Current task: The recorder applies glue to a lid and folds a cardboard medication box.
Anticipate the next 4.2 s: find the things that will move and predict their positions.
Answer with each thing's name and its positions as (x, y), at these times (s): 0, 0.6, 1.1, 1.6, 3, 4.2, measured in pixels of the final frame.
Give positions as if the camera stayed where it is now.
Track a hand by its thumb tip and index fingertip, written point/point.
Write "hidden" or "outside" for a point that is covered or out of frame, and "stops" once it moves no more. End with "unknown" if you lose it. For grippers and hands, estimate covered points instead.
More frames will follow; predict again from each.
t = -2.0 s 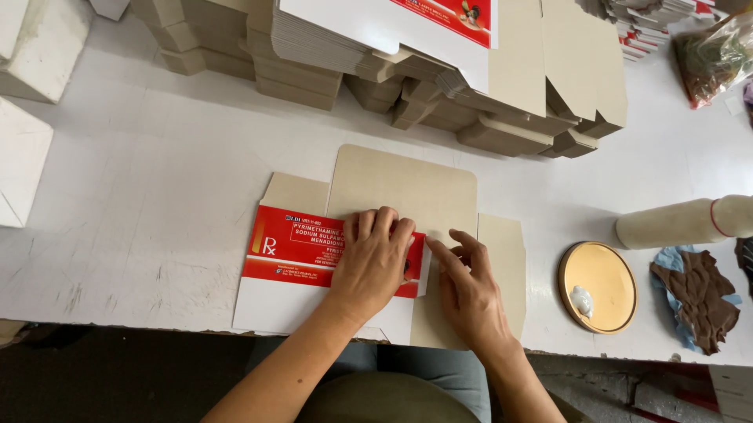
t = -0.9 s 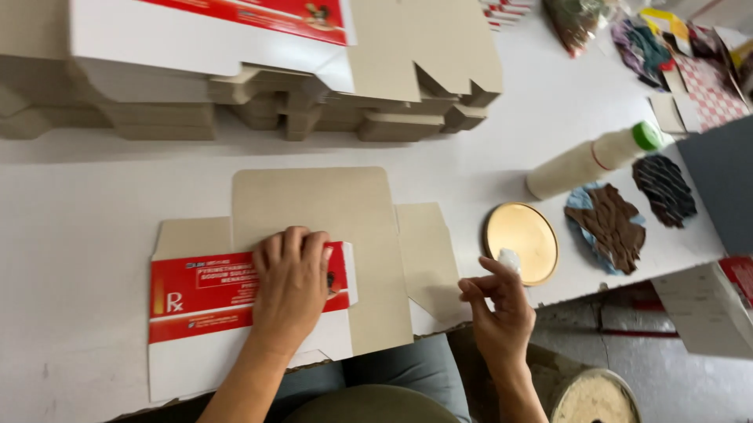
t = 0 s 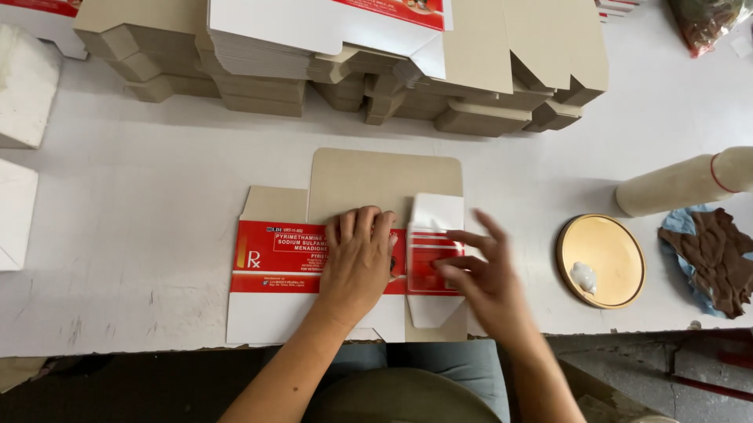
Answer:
red and white cardboard medication box: (351, 250) (355, 242) (358, 235) (349, 235) stops
blue and brown cloth pad: (708, 258) (708, 258) (708, 258) (708, 258) (698, 228) (396, 265)
left hand: (396, 239)/(390, 217) (315, 240)/(303, 217) (338, 247)/(308, 202) (338, 259)/(312, 205) (406, 281)/(385, 206) (407, 271)/(394, 217)
right hand: (455, 267)/(481, 213) (399, 275)/(425, 208) (391, 295)/(424, 203) (390, 298)/(421, 207) (672, 253)/(740, 219) (420, 240)/(428, 197)

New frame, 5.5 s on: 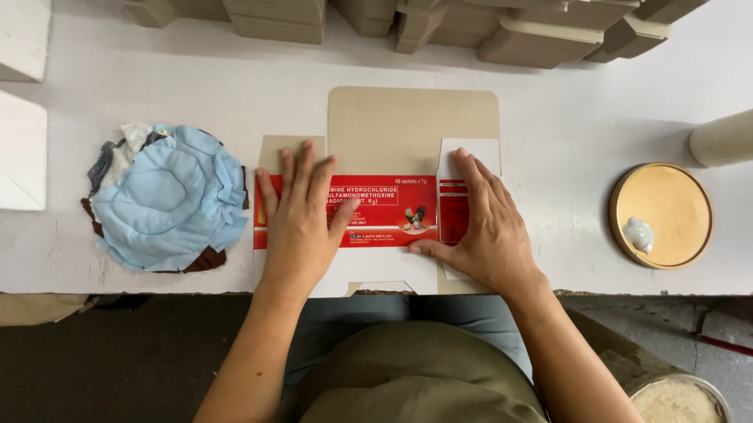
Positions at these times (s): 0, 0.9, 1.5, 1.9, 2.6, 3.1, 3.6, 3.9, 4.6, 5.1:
red and white cardboard medication box: outside outside outside outside (417, 209) (401, 191) (386, 197) stops
left hand: (354, 198)/(325, 158) (368, 206)/(330, 171) (367, 211)/(330, 176) (366, 212)/(315, 144) (199, 190)/(187, 138) (332, 197)/(304, 156) (352, 206)/(313, 159) (355, 209)/(315, 157) (359, 211)/(323, 154) (403, 192)/(397, 167)
right hand: (410, 250)/(464, 150) (410, 260)/(462, 150) (409, 265)/(457, 155) (469, 159)/(497, 103) (466, 277)/(452, 268) (438, 230)/(443, 173) (418, 258)/(446, 169) (419, 260)/(451, 167) (418, 262)/(453, 167) (434, 238)/(455, 169)

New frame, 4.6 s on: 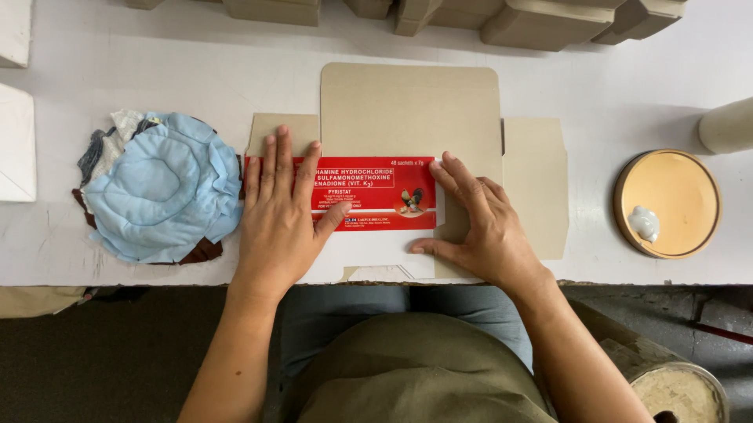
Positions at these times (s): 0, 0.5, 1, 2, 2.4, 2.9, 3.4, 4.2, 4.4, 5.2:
left hand: (351, 205)/(313, 146) (396, 185)/(390, 158) (397, 190)/(386, 162) (390, 192)/(388, 163) (395, 187)/(388, 163) (392, 190)/(386, 163) (395, 187)/(387, 164) (390, 184)/(380, 160) (389, 184)/(379, 160) (395, 187)/(387, 163)
right hand: (413, 256)/(448, 158) (428, 233)/(450, 161) (460, 213)/(438, 178) (420, 170)/(404, 108) (423, 208)/(429, 152) (412, 226)/(427, 171) (415, 270)/(425, 212) (600, 263)/(632, 242) (600, 263)/(628, 245) (448, 207)/(428, 180)

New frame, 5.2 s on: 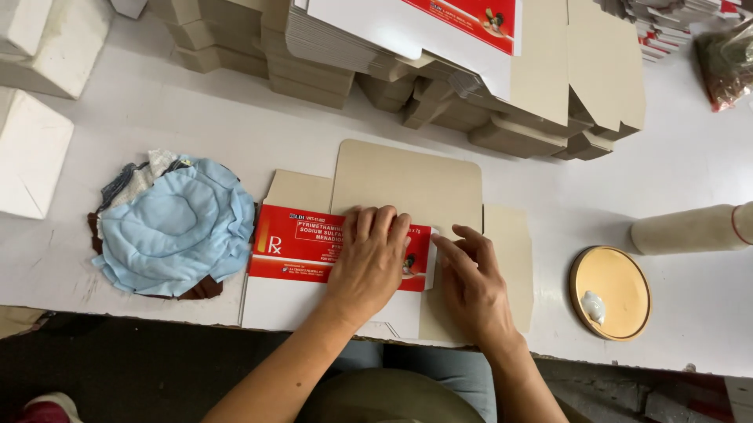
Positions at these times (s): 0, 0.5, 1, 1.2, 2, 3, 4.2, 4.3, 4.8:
red and white cardboard medication box: (388, 244) (388, 244) (388, 244) (388, 244) (388, 244) (389, 245) (379, 231) (381, 232) (370, 239)
left hand: (407, 241)/(402, 220) (405, 242)/(402, 218) (407, 239)/(402, 218) (406, 240)/(402, 217) (408, 237)/(403, 214) (410, 243)/(401, 224) (382, 237)/(368, 209) (386, 245)/(365, 210) (433, 282)/(430, 233)
right hand: (451, 263)/(438, 238) (447, 256)/(435, 229) (449, 297)/(432, 271) (449, 311)/(432, 287) (460, 298)/(434, 259) (540, 275)/(564, 245) (410, 288)/(449, 206) (408, 297)/(450, 207) (429, 278)/(458, 200)

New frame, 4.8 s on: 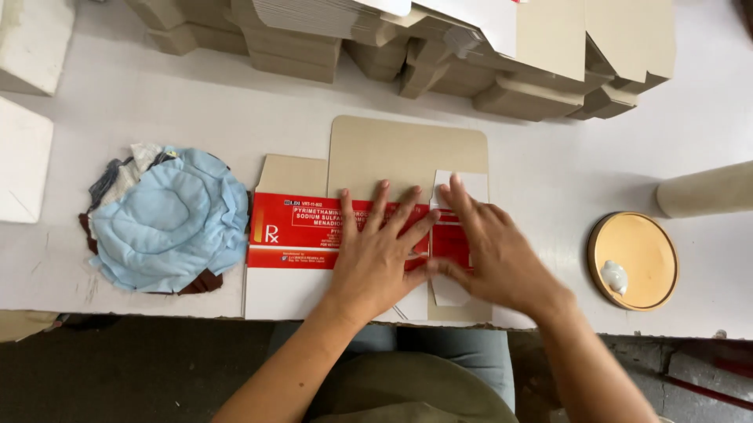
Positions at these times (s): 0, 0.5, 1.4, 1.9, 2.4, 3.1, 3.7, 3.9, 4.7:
red and white cardboard medication box: (494, 21) (477, 42) (406, 209) (408, 209) (407, 213) (401, 219) stops
left hand: (439, 260)/(434, 209) (441, 268)/(430, 209) (282, 175)/(285, 152) (352, 209)/(335, 188) (384, 202)/(404, 173) (417, 206)/(406, 192) (429, 208)/(413, 197) (426, 209)/(415, 198) (421, 214)/(422, 190)
right hand: (434, 257)/(462, 171) (510, 136)/(504, 101) (427, 248)/(452, 184) (424, 269)/(460, 181) (419, 268)/(459, 181) (588, 296)/(612, 279) (531, 272)/(556, 251) (466, 226)/(472, 177) (461, 227)/(449, 201)

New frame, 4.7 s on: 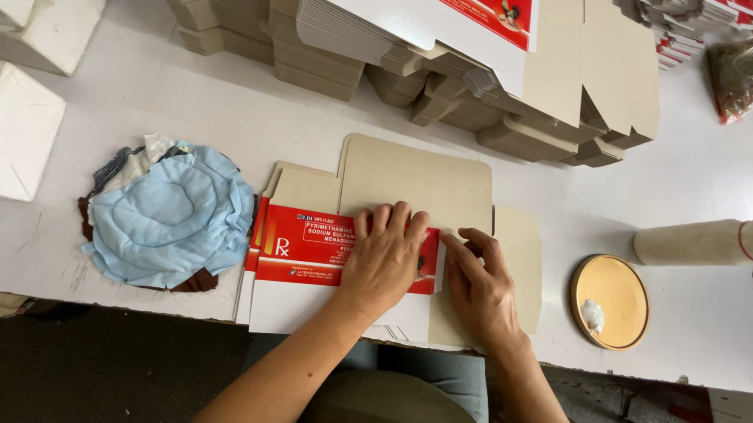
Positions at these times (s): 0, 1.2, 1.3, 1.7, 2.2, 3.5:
red and white cardboard medication box: (398, 244) (398, 244) (398, 244) (398, 244) (398, 243) (376, 246)
right hand: (455, 258)/(446, 232) (462, 287)/(452, 265) (466, 268)/(454, 241) (466, 272)/(456, 252) (507, 279)/(526, 255) (461, 260)/(485, 218)

